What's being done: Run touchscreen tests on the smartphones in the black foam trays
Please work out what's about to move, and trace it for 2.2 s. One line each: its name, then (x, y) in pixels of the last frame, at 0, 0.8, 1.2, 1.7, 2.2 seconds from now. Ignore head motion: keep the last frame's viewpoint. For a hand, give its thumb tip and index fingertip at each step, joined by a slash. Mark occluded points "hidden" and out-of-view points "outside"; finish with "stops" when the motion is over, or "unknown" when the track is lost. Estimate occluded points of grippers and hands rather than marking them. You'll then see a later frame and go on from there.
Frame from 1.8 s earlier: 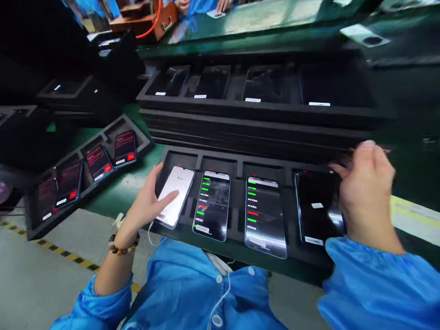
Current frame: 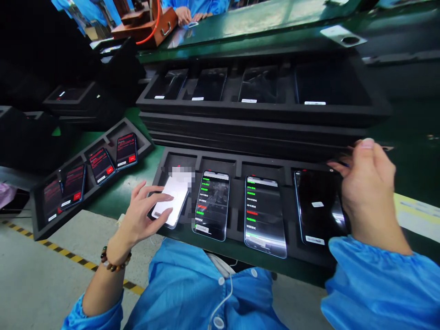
left hand: (168, 208)/(171, 201) (183, 217)/(185, 200) (183, 218)/(185, 202) (167, 212)/(168, 198) (161, 230)/(163, 222)

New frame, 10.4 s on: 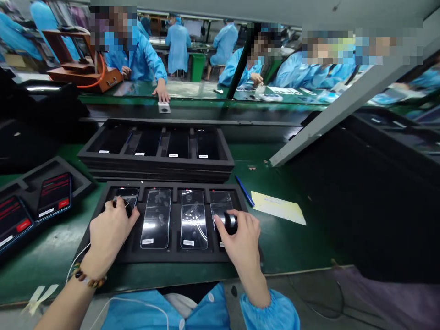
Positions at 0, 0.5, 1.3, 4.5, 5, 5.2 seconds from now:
white earphone cable: (103, 307) (145, 306) stops
smartphone with white label: (223, 215) (224, 219) (226, 220) (228, 232) stops
left hand: (131, 204)/(117, 201) (168, 211)/(155, 196) (153, 214)/(144, 205) unknown
right hand: (218, 218)/(227, 214) (186, 228)/(194, 214) (220, 229)/(228, 216) (236, 241)/(225, 225) (175, 250)/(160, 238) (160, 244)/(148, 234)

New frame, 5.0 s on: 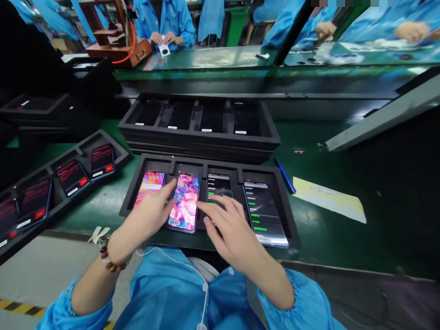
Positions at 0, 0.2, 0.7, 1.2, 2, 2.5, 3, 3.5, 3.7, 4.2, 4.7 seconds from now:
white earphone cable: (175, 258) (175, 258) (175, 258) (175, 258) (191, 264) (189, 274) (192, 274) stops
left hand: (174, 200)/(175, 185) (154, 200)/(151, 187) (150, 188)/(141, 176) unknown
right hand: (206, 219)/(192, 207) (191, 212)/(180, 203) (285, 213)/(276, 198) (286, 219)/(272, 207) (279, 201)/(270, 186) (259, 194)/(255, 178) (259, 203)/(253, 183) (260, 190)/(255, 179) (262, 188)/(254, 179) (261, 187)/(254, 180) (262, 187)/(254, 187)

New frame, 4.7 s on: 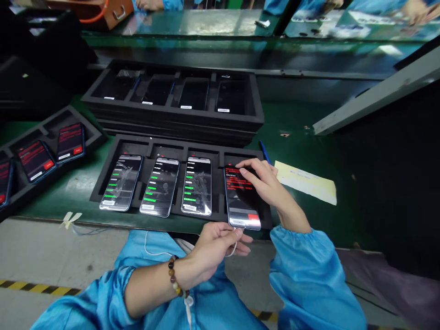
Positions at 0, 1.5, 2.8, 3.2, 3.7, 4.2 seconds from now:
white earphone cable: (168, 255) (158, 254) (158, 254) (200, 248) (176, 254) (173, 257)
smartphone with white label: (242, 196) (227, 195) (240, 195) (241, 197) (244, 200) (244, 200)
left hand: (252, 228)/(247, 237) (127, 190)/(122, 164) (90, 166)/(98, 150) (224, 262)/(231, 240) (251, 233)/(251, 246) (244, 231)/(246, 246)
right hand: (240, 169)/(234, 169) (184, 185)/(175, 170) (243, 176)/(245, 161) (241, 190)/(245, 163) (247, 176)/(239, 163) (230, 220)/(240, 172)

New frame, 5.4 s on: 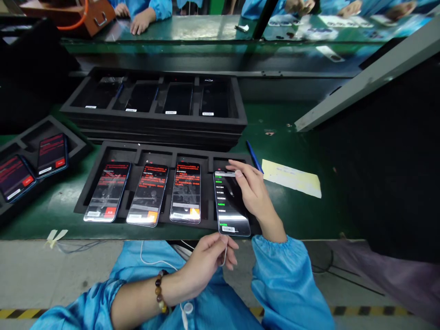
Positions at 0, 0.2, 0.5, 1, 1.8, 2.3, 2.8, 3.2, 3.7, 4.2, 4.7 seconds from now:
white earphone cable: (167, 264) (166, 264) (165, 266) (174, 271) (173, 273) (171, 271) stops
smartphone with white label: (186, 192) (186, 192) (186, 192) (186, 194) (187, 199) (189, 199) stops
left hand: (233, 236)/(236, 250) (234, 235)/(234, 251) (213, 236)/(214, 257) (176, 228)/(186, 229) (178, 231)/(181, 236) (179, 230)/(188, 238) (179, 231)/(188, 241) (181, 229)/(187, 243) (178, 229)/(186, 244) stops
right hand: (237, 171)/(227, 163) (236, 171)/(226, 163) (235, 170)/(226, 165) (182, 170)/(179, 164) (182, 180)/(181, 172) (180, 203)/(177, 171) (184, 174)/(181, 163) (183, 175)/(181, 164) (181, 210)/(175, 169) (182, 213)/(177, 172) (179, 214)/(177, 172)

